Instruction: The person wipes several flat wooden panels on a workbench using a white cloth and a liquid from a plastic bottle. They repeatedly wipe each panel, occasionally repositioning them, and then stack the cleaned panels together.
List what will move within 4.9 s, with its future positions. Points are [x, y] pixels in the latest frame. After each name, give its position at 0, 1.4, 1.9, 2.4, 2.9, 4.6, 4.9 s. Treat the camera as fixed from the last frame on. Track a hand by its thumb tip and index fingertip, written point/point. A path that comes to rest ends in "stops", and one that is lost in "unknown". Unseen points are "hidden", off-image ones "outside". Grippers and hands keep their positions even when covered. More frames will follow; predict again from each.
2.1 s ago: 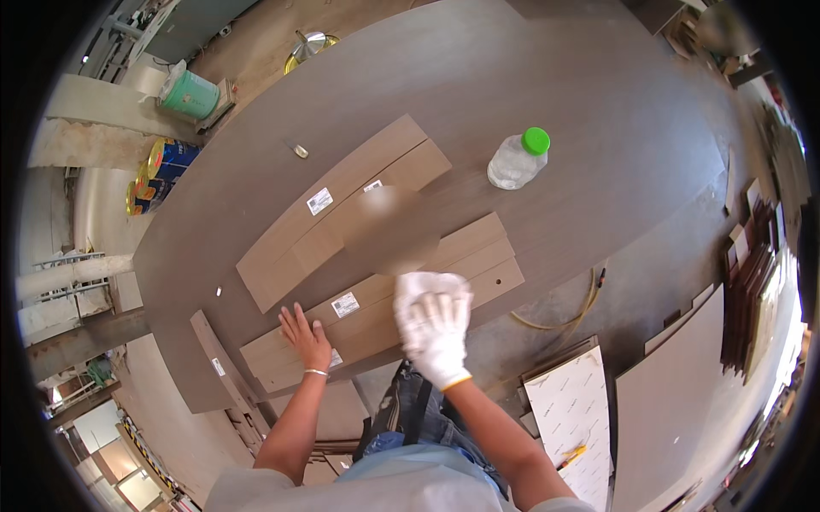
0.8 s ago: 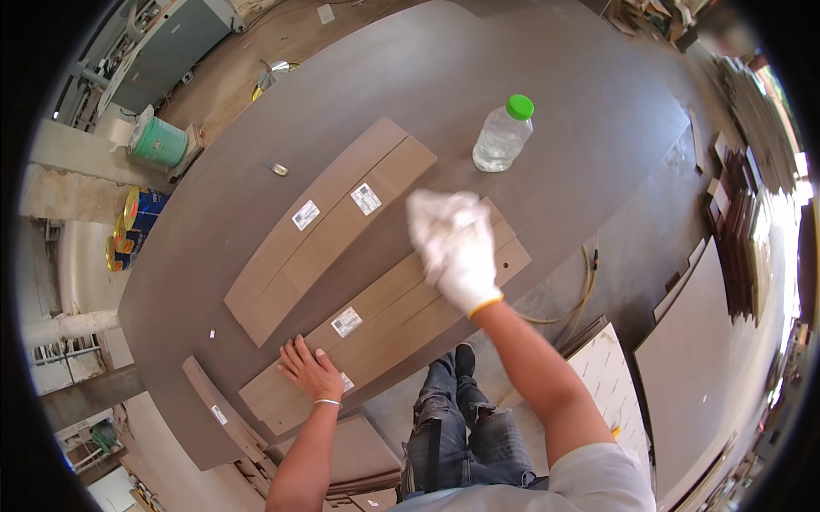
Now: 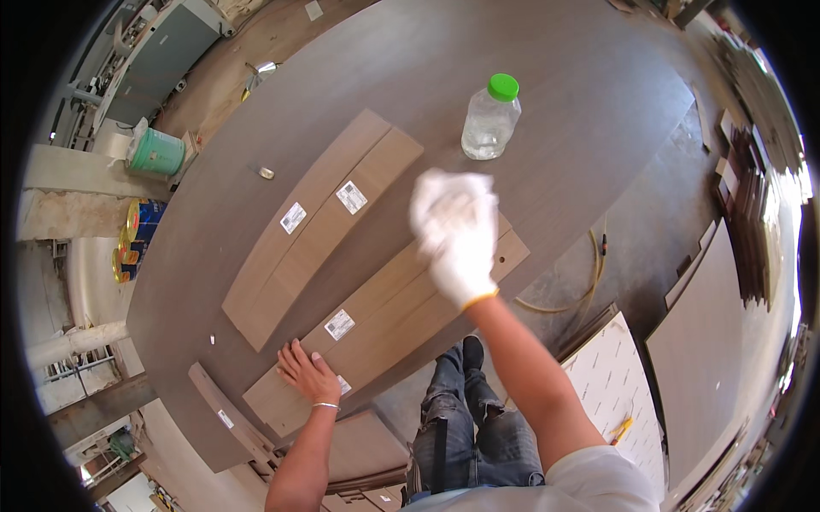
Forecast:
white cloth: [452, 207] [445, 285] [524, 220] [495, 237] [402, 328] [277, 362] [252, 393]
left hand: [313, 352]/[293, 339] [315, 356]/[293, 343] [322, 355]/[299, 340] [322, 351]/[299, 335] [325, 351]/[301, 336] [448, 304]/[426, 272] [452, 299]/[427, 269]
right hand: [439, 235]/[449, 205] [442, 312]/[434, 277] [500, 264]/[505, 236] [482, 276]/[478, 245] [410, 351]/[398, 330] [306, 383]/[278, 368] [272, 411]/[252, 400]

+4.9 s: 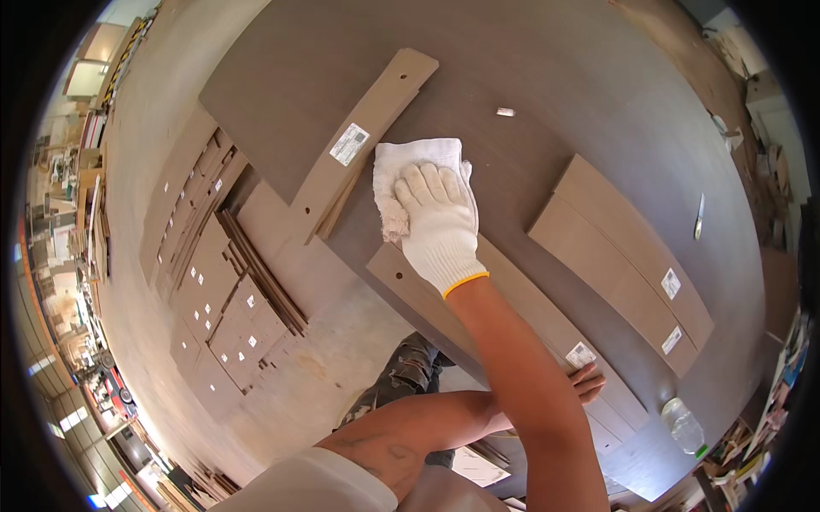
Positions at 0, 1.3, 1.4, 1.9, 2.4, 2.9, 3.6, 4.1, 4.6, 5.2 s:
white cloth: [422, 183] [465, 267] [469, 268] [410, 228] [392, 241] [418, 210] [613, 374] [550, 344] [549, 346] [570, 328]
small metal scraper blade: [700, 216] [700, 216] [700, 216] [700, 216] [700, 216] [700, 216] [700, 216] [697, 213] [700, 198] [437, 241]
narrow wooden panel with label: [565, 339] [565, 339] [565, 339] [565, 339] [565, 339] [565, 339] [565, 339] [593, 369] [603, 374] [611, 369]
narrow plain wooden panel: [543, 345] [543, 345] [543, 345] [543, 345] [543, 345] [543, 345] [543, 345] [572, 385] [580, 390] [594, 391]
narrow wooden panel with holes and label: [489, 358] [489, 358] [489, 358] [489, 358] [489, 358] [489, 358] [489, 358] [547, 400] [554, 405] [577, 411]
left hand: [570, 406]/[598, 388] [588, 392]/[601, 374] [582, 379]/[597, 360] [549, 356]/[569, 311] [544, 350]/[566, 313] [538, 354]/[564, 313] [555, 375]/[570, 340] [690, 238]/[686, 213] [686, 199]/[679, 198] [419, 238]/[414, 241]
right hand: [403, 226]/[407, 183] [472, 327]/[457, 293] [477, 324]/[460, 291] [409, 274]/[397, 236] [400, 283]/[392, 263] [425, 255]/[416, 224] [579, 403]/[599, 388] [522, 368]/[541, 345] [523, 374]/[543, 348] [532, 346]/[556, 325]

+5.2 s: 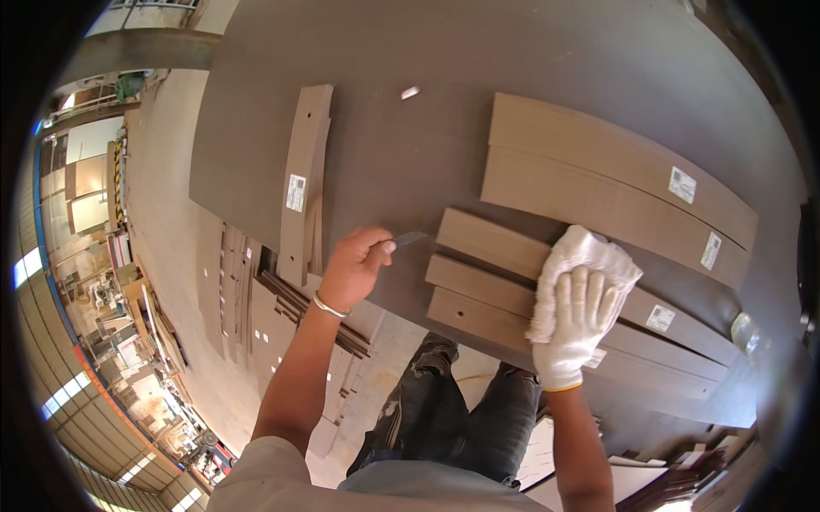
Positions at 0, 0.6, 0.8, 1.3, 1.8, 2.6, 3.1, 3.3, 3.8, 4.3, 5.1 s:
white cloth: [583, 276] [593, 276] [591, 276] [590, 275] [590, 274] [590, 274] [590, 274] [590, 274] [587, 277] [600, 318] [704, 354]
small metal scraper blade: [404, 241] [450, 251] [451, 250] [444, 258] [442, 257] [443, 280] [426, 274] [435, 278] [402, 296] [484, 289] [618, 302]
narrow wooden panel with label: [644, 308] [646, 311] [646, 311] [646, 311] [646, 311] [646, 311] [646, 311] [646, 311] [646, 311] [654, 318] [649, 334]
left hand: [391, 244]/[389, 248] [444, 244]/[429, 249] [444, 241]/[430, 246] [436, 250]/[425, 255] [433, 253]/[420, 259] [437, 273]/[424, 277] [430, 283]/[420, 279] [427, 277]/[426, 277] [411, 295]/[403, 297] [479, 291]/[477, 290] [614, 296]/[611, 295]
right hand: [547, 308]/[565, 278] [560, 298]/[579, 273] [560, 297]/[577, 271] [555, 297]/[574, 270] [553, 298]/[573, 270] [557, 295]/[574, 270] [556, 297]/[574, 270] [554, 298]/[574, 270] [551, 301]/[569, 274] [574, 354]/[591, 329] [674, 345]/[705, 346]

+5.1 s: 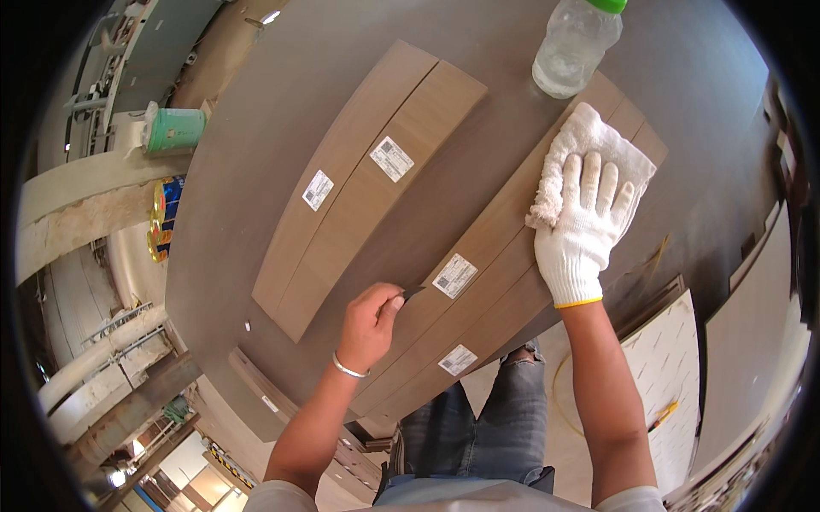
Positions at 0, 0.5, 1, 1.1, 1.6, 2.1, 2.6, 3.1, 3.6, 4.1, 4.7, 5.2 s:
small metal scraper blade: [407, 294] [473, 222] [476, 226] [471, 229] [457, 239] [466, 225] [465, 222] [464, 231] [456, 238] [448, 246] [444, 248] [467, 223]
left hand: [399, 297]/[399, 297] [469, 217]/[459, 217] [475, 217]/[464, 218] [470, 221]/[460, 221] [458, 229]/[450, 230] [462, 213]/[456, 217] [464, 213]/[456, 216] [469, 226]/[450, 221] [461, 231]/[443, 227] [454, 241]/[435, 237] [452, 242]/[434, 240] [474, 216]/[454, 214]
right hand: [549, 210]/[577, 156] [552, 197]/[584, 151] [554, 196]/[582, 149] [553, 195]/[581, 148] stops

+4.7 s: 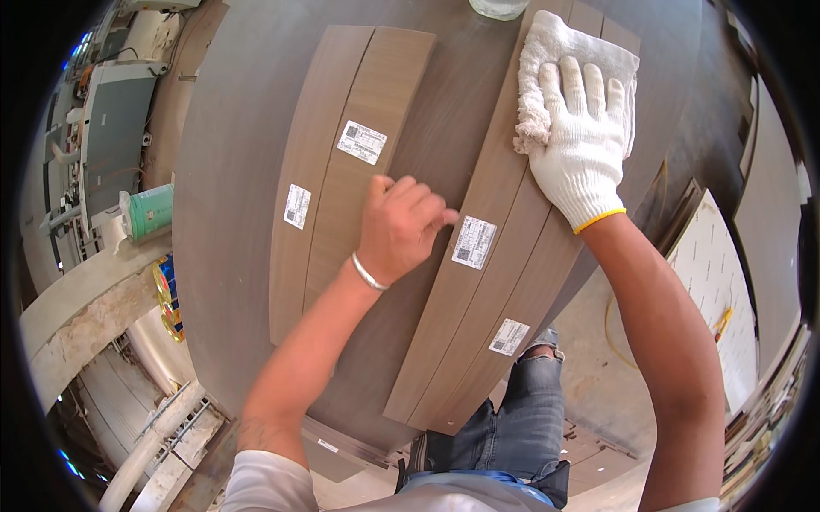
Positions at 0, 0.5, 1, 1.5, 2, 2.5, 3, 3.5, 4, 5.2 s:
small metal scraper blade: [451, 220] [465, 185] [466, 188] [470, 183] [460, 199] [457, 209] [447, 249] [442, 270] [439, 280] [436, 300]
left hand: [457, 211]/[436, 215] [470, 173]/[448, 179] [471, 180]/[449, 184] [474, 172]/[450, 176] [465, 190]/[442, 195] [461, 201]/[437, 207] [452, 241]/[432, 241] [447, 262]/[426, 263] [446, 273]/[424, 273] [439, 291]/[419, 294]

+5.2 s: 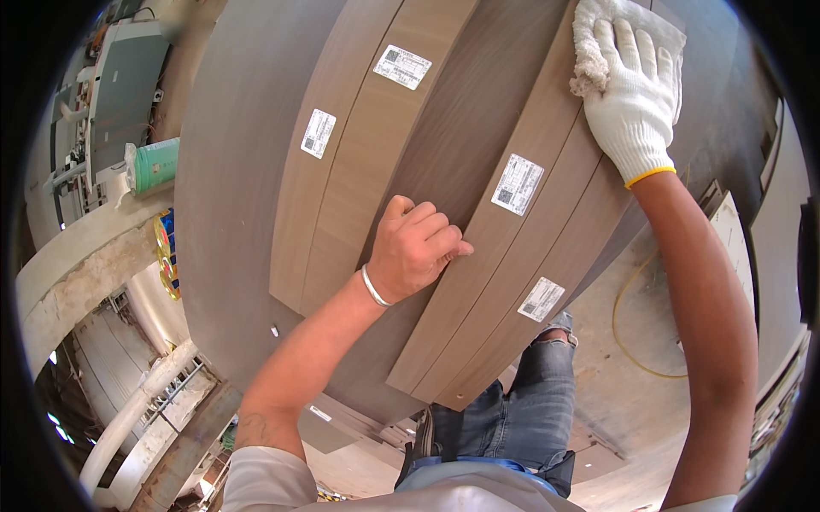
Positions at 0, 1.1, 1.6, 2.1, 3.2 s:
small metal scraper blade: [463, 252] [431, 320] [467, 230] [458, 256] [437, 294]
left hand: [466, 244]/[445, 243] [438, 313]/[416, 311] [473, 227]/[448, 230] [464, 248]/[436, 255] [445, 289]/[420, 291]
right hand: [596, 72]/[601, 19] [602, 61]/[604, 16] [598, 62]/[598, 7] [596, 56]/[594, 6] [593, 54]/[585, 2]

